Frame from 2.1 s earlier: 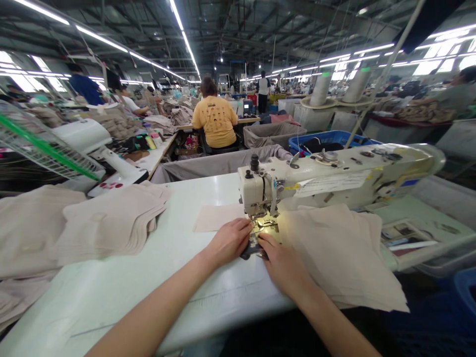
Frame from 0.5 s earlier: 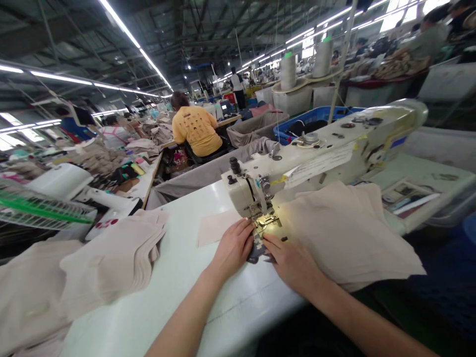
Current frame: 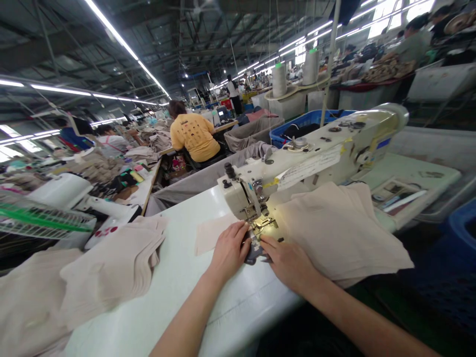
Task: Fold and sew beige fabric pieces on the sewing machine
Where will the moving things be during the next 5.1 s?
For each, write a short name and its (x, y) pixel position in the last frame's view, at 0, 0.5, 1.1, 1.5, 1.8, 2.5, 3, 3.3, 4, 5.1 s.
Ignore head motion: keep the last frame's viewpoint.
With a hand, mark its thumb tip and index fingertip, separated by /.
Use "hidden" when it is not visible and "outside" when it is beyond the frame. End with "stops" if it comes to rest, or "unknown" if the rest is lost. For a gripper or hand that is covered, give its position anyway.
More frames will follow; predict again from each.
beige fabric piece: (222, 229) (264, 287) (270, 285) (264, 283) (217, 238) (216, 233) (257, 286) (268, 285) (268, 278) (256, 250)
dark metal thread snips: (265, 257) (271, 264) (275, 267) (273, 273) (272, 269) (272, 268) (270, 265) (272, 267) (271, 263) (279, 258)
left hand: (249, 238)/(251, 227) (262, 265)/(265, 254) (263, 266)/(267, 256) (258, 261)/(263, 249) (247, 238)/(249, 226) (247, 237)/(246, 224) (247, 248)/(249, 245) (256, 250)/(259, 240) stops
right hand: (272, 254)/(259, 246) (276, 261)/(262, 253) (277, 264)/(268, 261) (278, 270)/(265, 265) (274, 265)/(264, 263) (274, 263)/(264, 260) (271, 263)/(262, 258) (272, 264)/(264, 258) (272, 260)/(264, 255) (281, 257)/(274, 256)

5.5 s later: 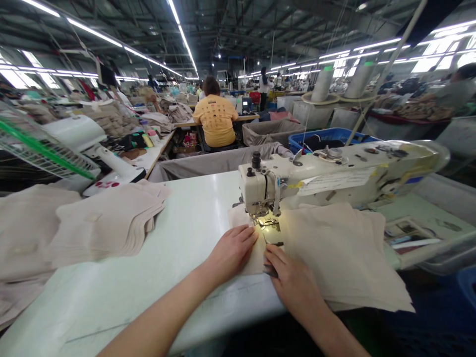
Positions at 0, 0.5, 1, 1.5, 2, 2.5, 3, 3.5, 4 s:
beige fabric piece: (254, 246) (252, 244) (249, 239) (235, 245) hidden hidden hidden hidden hidden
beige fabric piece: (338, 252) (338, 252) (338, 252) (338, 252) (327, 247) (326, 249) (293, 256) (244, 256) (244, 255)
dark metal thread snips: (271, 271) (269, 270) (269, 272) (271, 273) (330, 261) (322, 275) (282, 308) (283, 278) (279, 260)
left hand: (251, 247)/(260, 238) (251, 247)/(259, 237) (253, 251)/(257, 236) (238, 290)/(246, 271) (237, 226)/(241, 214) (238, 228)/(243, 220) (260, 288)/(276, 286) (211, 269)/(219, 270) (213, 258)/(212, 271)
right hand: (277, 269)/(262, 259) (278, 270)/(261, 259) (273, 265)/(263, 256) (273, 268)/(265, 260) (318, 258)/(307, 251) (319, 273)/(307, 271) (275, 307)/(272, 297) (270, 275)/(266, 278) (266, 259)/(272, 264)

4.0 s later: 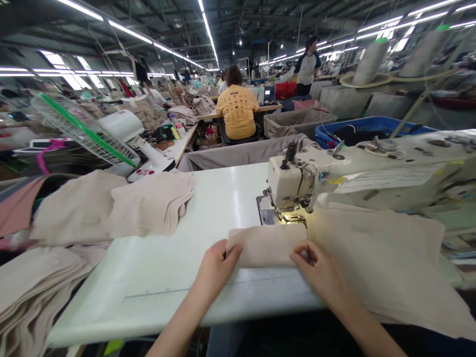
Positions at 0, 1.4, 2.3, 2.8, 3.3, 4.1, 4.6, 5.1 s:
beige fabric piece: (268, 246) (271, 257) (268, 255) (266, 255) (265, 255) (266, 234) (269, 225) (269, 224)
dark metal thread snips: (307, 256) (311, 259) (311, 254) (311, 253) (310, 252) (291, 254) (288, 257) (288, 255)
left hand: (240, 245)/(239, 257) (232, 242)/(237, 245) (234, 237)/(239, 242) (235, 237)/(238, 241) (235, 236)/(238, 241) (256, 220)/(251, 218) (272, 208)/(273, 203) (274, 207)/(277, 204)
right hand: (293, 253)/(299, 258) (295, 252)/(295, 252) (297, 245)/(296, 246) (298, 245)/(297, 251) (298, 244)/(297, 250) (290, 251)/(288, 246) (285, 253)/(284, 244) (285, 252)/(285, 245)

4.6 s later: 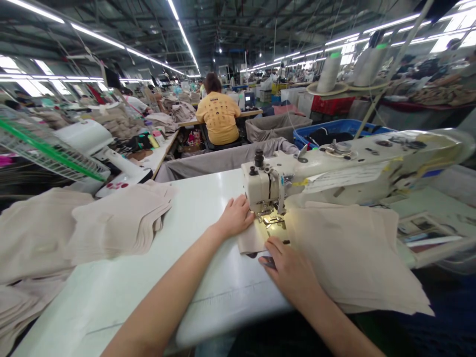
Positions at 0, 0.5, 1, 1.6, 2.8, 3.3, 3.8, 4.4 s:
beige fabric piece: (251, 230) (252, 229) (253, 225) (247, 213) (237, 207) (230, 246) (228, 233) (225, 220)
dark metal thread snips: (269, 262) (269, 260) (267, 255) (265, 248) (267, 250) (275, 263) (268, 245) (265, 250)
right hand: (266, 257)/(264, 249) (266, 257)/(266, 249) (266, 255)/(266, 250) (267, 248)/(262, 237) (270, 250)/(263, 239) (276, 261)/(267, 249) (272, 246)/(266, 240) (268, 251)/(263, 239)

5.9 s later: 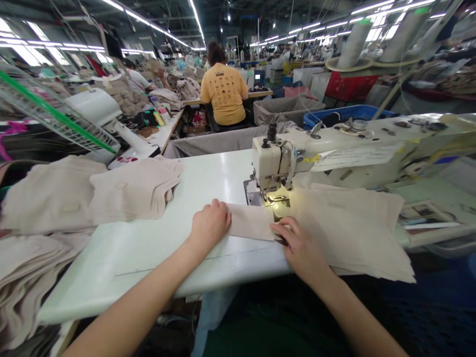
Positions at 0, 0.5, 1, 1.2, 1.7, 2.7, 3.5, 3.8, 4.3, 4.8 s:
beige fabric piece: (247, 221) (235, 219) (234, 213) (233, 212) (235, 210) (231, 190) (231, 191) (259, 248) (264, 245) (264, 242)
dark metal thread snips: (282, 239) (274, 236) (272, 224) (272, 224) (273, 227) (269, 226) (268, 225) (271, 227) stops
left hand: (228, 212)/(221, 213) (269, 224)/(273, 214) (265, 215)/(269, 207) (264, 216)/(268, 206) (265, 223)/(268, 220) (262, 203)/(265, 200) (259, 204)/(262, 196) (256, 212)/(263, 212) (260, 213)/(268, 207) (260, 213)/(267, 207)
right hand: (292, 242)/(271, 228) (285, 237)/(267, 228) (282, 225)/(266, 218) (283, 225)/(266, 218) (284, 228)/(266, 219) (279, 225)/(265, 214) (278, 226)/(265, 214) (275, 227)/(265, 218) stops

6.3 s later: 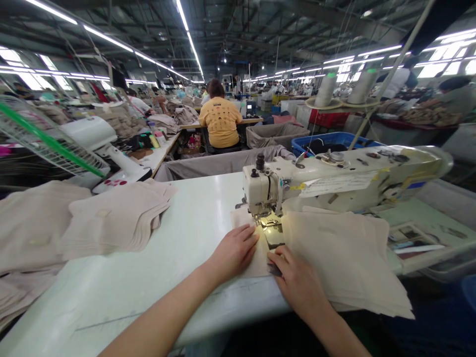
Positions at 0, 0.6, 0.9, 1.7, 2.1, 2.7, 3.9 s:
beige fabric piece: (253, 246) (248, 244) (240, 243) hidden hidden hidden hidden
beige fabric piece: (342, 259) (342, 259) (342, 259) (331, 252) (321, 259) (242, 257) (246, 262)
dark metal thread snips: (274, 268) (275, 267) (277, 267) (316, 279) (292, 292) (288, 280) (283, 266)
left hand: (254, 246)/(261, 240) (251, 254)/(257, 240) (248, 285)/(252, 260) (238, 231)/(240, 221) (273, 274)/(286, 260) (218, 270)/(227, 267) (208, 259)/(216, 255)
right hand: (282, 271)/(267, 261) (282, 270)/(268, 258) (281, 269)/(269, 259) (315, 280)/(307, 276) (294, 284)/(282, 284) (277, 278)/(274, 282) (269, 262)/(268, 260)

